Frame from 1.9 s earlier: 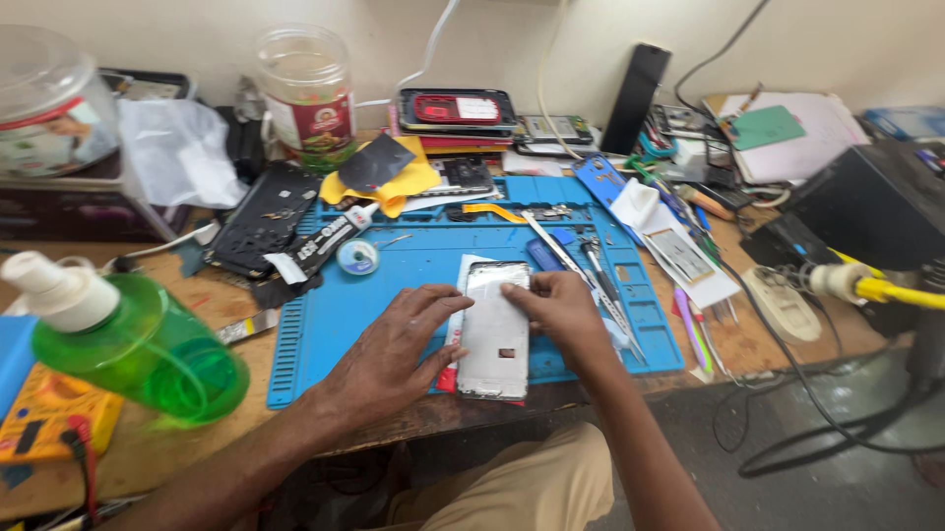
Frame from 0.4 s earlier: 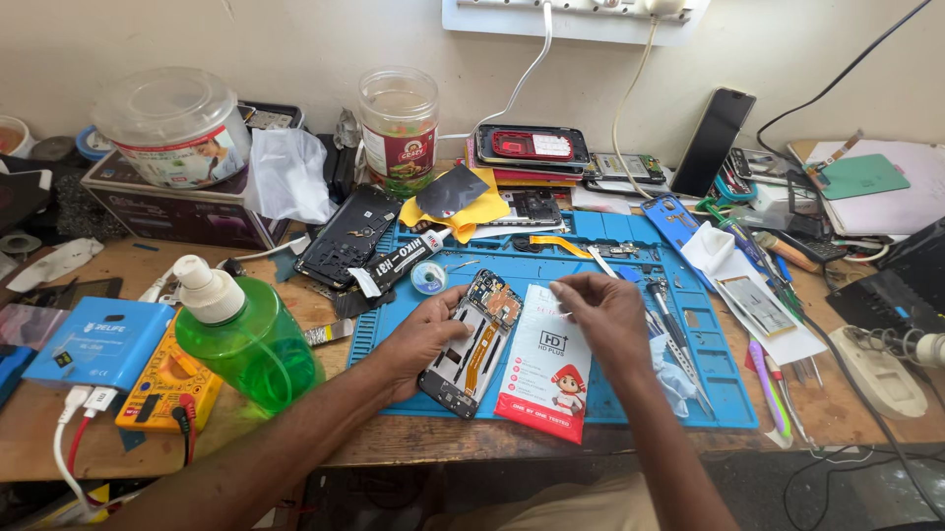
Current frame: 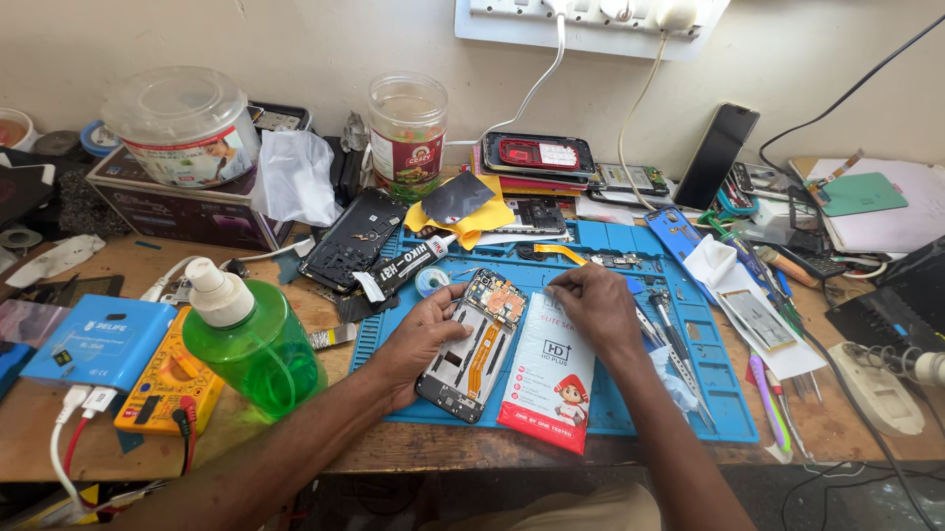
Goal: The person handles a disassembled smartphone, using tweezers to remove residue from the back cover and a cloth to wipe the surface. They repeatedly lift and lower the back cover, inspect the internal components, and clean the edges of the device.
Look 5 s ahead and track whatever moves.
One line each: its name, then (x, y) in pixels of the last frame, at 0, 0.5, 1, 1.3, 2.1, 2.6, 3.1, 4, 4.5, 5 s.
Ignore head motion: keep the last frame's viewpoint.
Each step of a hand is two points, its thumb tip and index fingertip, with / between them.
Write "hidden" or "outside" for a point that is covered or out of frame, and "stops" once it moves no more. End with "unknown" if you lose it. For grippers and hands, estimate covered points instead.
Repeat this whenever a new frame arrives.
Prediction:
smartphone frame with orange flex cable: (471, 345) (480, 348) (479, 352) (474, 353) (483, 359) (475, 357) (478, 359) (482, 363) (478, 368) (481, 372)
small phone motherboard: (495, 296) (505, 297) (503, 299) (491, 298) (501, 305) (495, 303) (496, 307) (497, 309) stops
left hand: (471, 328)/(479, 291) (477, 332)/(486, 289) (469, 302)/(486, 288) (463, 301)/(480, 288) (467, 296)/(486, 299) (462, 296)/(476, 303) (457, 294)/(479, 302) (476, 313)/(487, 308) (462, 298)/(483, 304) (478, 313)/(490, 309)
right hand: (552, 292)/(554, 285) (510, 321)/(527, 276) (497, 325)/(515, 268) (496, 325)/(512, 278) (528, 307)/(530, 287) (519, 312)/(526, 288) (510, 311)/(522, 285) (511, 311)/(541, 287) (517, 315)/(522, 293) (525, 319)/(529, 292)

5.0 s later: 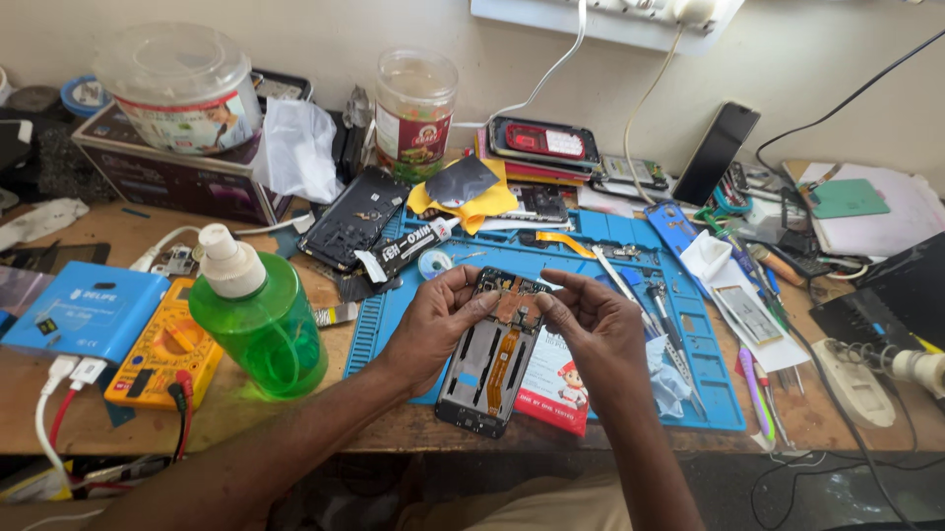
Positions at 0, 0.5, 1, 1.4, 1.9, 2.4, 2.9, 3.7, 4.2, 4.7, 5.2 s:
smartphone frame with orange flex cable: (493, 354) (495, 349) (490, 352) (489, 356) (496, 346) (500, 346) (500, 334) (514, 316) (512, 321) (529, 327) (557, 334)
small phone motherboard: (512, 299) (501, 291) (496, 290) (495, 294) (499, 290) (505, 290) (503, 277) (526, 263) (521, 266) (552, 275) (584, 295)
left hand: (494, 295)/(505, 291) (480, 288)/(488, 279) (482, 292)/(488, 277) (482, 294)/(488, 278) (482, 288)/(489, 275) (494, 304)/(494, 257) (497, 299)/(500, 247) (513, 288)/(515, 234) (505, 290)/(509, 243) (502, 305)/(506, 260) unknown
right hand: (540, 303)/(543, 276) (542, 321)/(542, 294) (522, 323)/(500, 282) (523, 337)/(493, 286) (544, 317)/(545, 308) (540, 299)/(539, 288) (538, 277)/(543, 249) (554, 260)/(580, 225) (554, 265)/(578, 226) (564, 268)/(577, 261) (581, 300)/(598, 277)

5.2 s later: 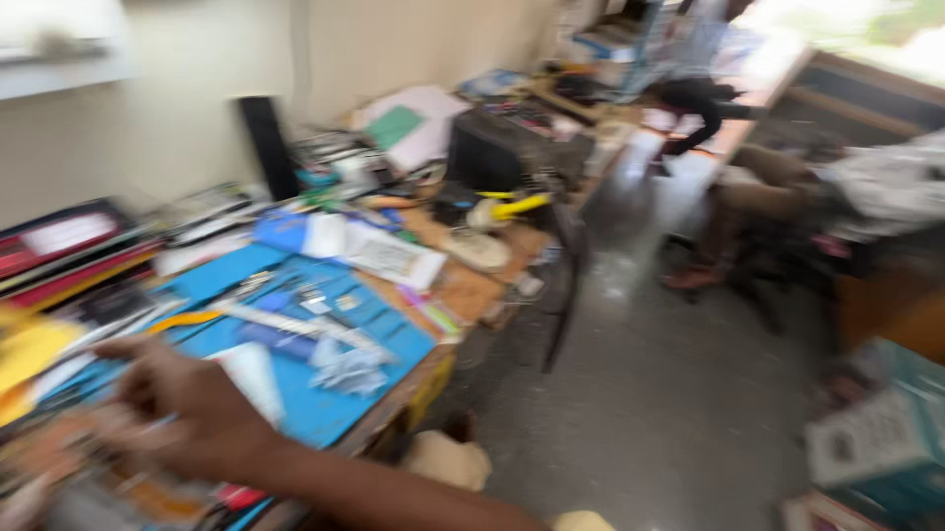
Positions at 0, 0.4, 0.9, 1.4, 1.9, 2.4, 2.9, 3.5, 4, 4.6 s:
smartphone frame with orange flex cable: (111, 487) outside outside (45, 453) outside outside outside outside (26, 519) (33, 518)
small phone motherboard: (52, 450) (19, 468) outside (124, 413) (149, 398) (162, 291) (166, 298) stops
right hand: (108, 429)/(120, 385) (100, 437)/(92, 391) outside (148, 387)/(80, 393) (144, 407)/(140, 367) (128, 297)/(131, 255) (108, 464)/(101, 479) (106, 505)/(110, 475) (90, 500)/(93, 442) (99, 500)/(105, 452)

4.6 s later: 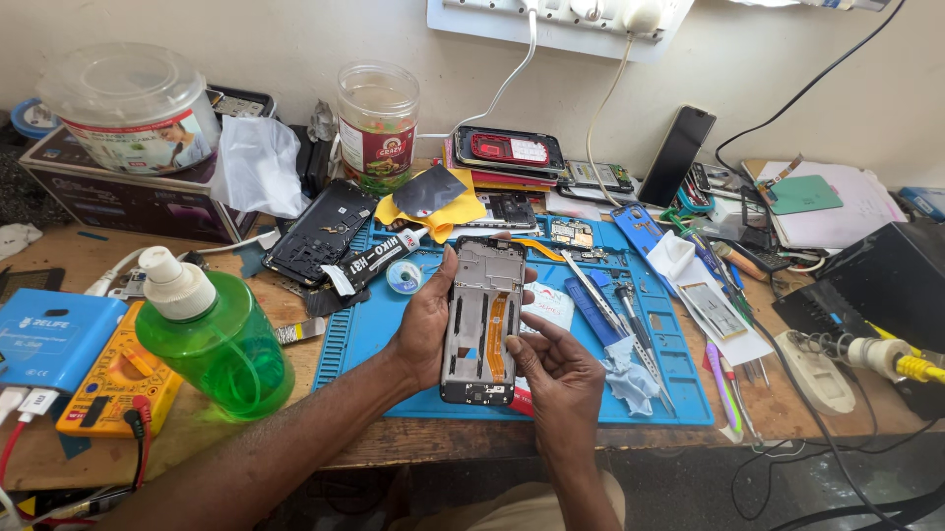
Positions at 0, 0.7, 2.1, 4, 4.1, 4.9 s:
smartphone frame with orange flex cable: (483, 324) (492, 337) (495, 321) hidden (501, 317) (506, 315)
red and white screen protector packet: (542, 327) (542, 327) (542, 327) (542, 327) (542, 327) (526, 309)
left hand: (442, 247)/(514, 252) (461, 261)/(533, 281) (468, 248)/(501, 226) unknown
right hand: (512, 343)/(522, 315) (539, 326)/(530, 322) (498, 410)/(537, 353) outside outside (640, 328)/(633, 314)

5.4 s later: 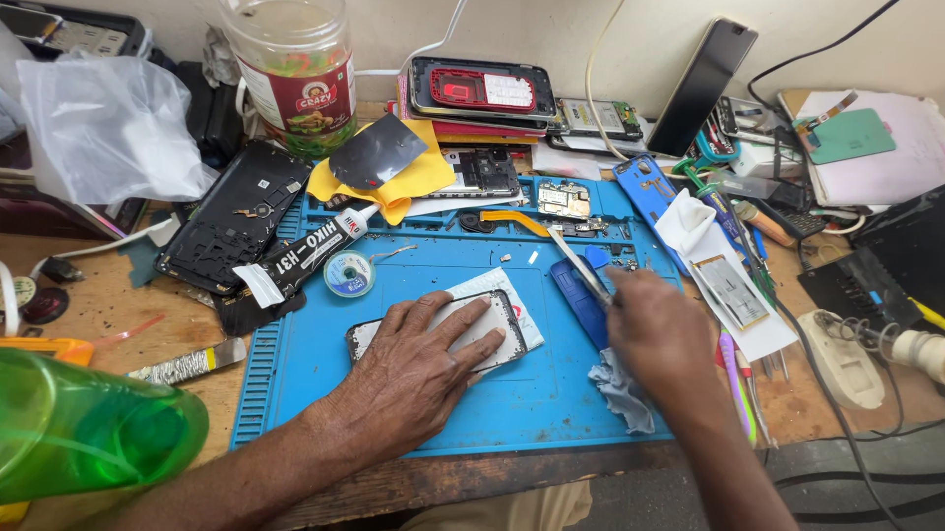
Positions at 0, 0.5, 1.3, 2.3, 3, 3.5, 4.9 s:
smartphone frame with orange flex cable: (440, 336) (428, 334) (419, 337) (410, 340) (408, 342) (411, 343) (394, 350)
silver tweezers: (580, 265) (597, 315) (604, 376) (553, 388) (548, 383) hidden (542, 299)
light blue cleaning cloth: (620, 392) (620, 392) (620, 392) (620, 392) (620, 392) hidden (496, 361)
left hand: (472, 380)/(495, 337) (446, 379)/(495, 341) (441, 380)/(484, 339) (431, 387)/(474, 337) (430, 388)/(471, 342) (432, 381)/(481, 341) (412, 383)/(454, 359)
right hand: (622, 302)/(612, 268) (581, 335)/(607, 294) (527, 331)/(532, 304) (490, 340)/(500, 313) (486, 338)/(494, 310) (549, 316)/(565, 361) (485, 330)/(497, 327)

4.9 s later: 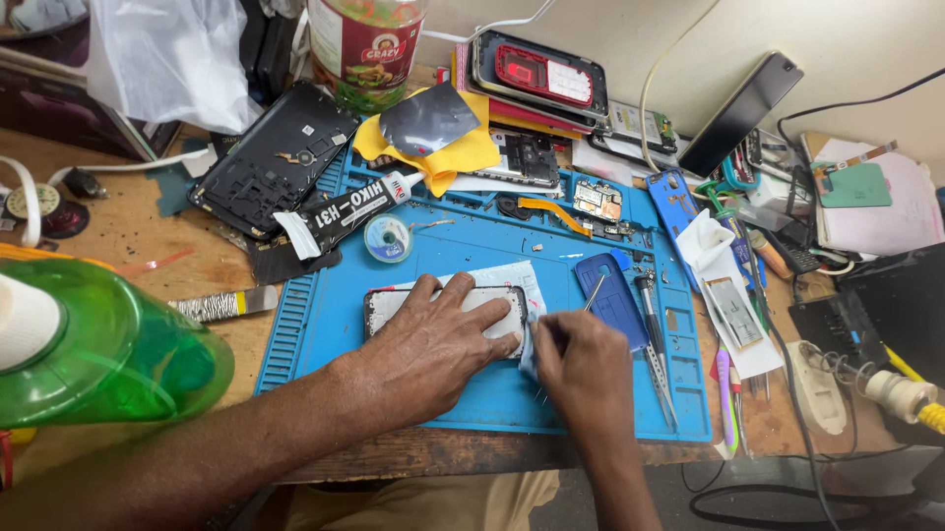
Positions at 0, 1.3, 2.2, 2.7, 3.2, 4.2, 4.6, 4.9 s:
silver tweezers: (594, 295) (594, 295) (594, 295) (649, 304) (602, 352) (540, 369) (530, 363) (513, 371)
light blue cleaning cloth: (532, 347) (536, 298) (658, 352) stops
left hand: (463, 358)/(503, 340) (457, 362)/(509, 345) (476, 367)/(508, 334) (480, 364)/(511, 328) (485, 368)/(509, 322) (447, 377)/(433, 291) (443, 377)/(426, 297) (441, 375)/(424, 300)
right hand: (534, 316)/(542, 315) (547, 274)/(552, 267) (609, 360)/(618, 347) (622, 339)/(614, 345) (554, 314)/(556, 291) (499, 324)/(507, 298) (489, 321)/(497, 295) (475, 324)/(480, 300)

